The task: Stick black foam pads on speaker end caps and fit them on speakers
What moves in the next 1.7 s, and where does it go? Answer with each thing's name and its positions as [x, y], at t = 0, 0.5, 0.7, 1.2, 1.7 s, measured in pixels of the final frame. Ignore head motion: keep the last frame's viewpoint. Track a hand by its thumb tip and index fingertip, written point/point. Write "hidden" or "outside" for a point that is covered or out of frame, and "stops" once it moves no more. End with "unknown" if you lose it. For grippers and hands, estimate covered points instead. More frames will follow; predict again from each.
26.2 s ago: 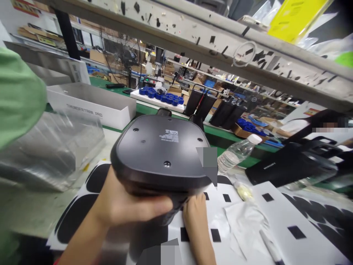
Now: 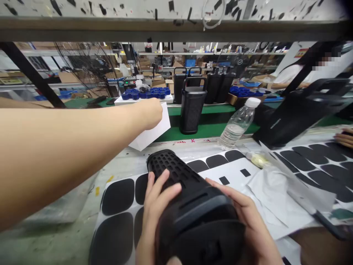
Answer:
black portable speaker: [188, 200] [191, 214] [190, 212] [178, 198] [184, 206]
black foam pad with cutout: [207, 245] [211, 264] [206, 261] [185, 242] [197, 252]
left hand: [177, 203]/[177, 187] [189, 245]/[187, 216] [180, 233]/[182, 208] [153, 206]/[164, 185] unknown
right hand: [224, 211]/[212, 185] [229, 220]/[217, 201] [230, 231]/[215, 199] [182, 195]/[184, 169] [208, 239]/[219, 194]

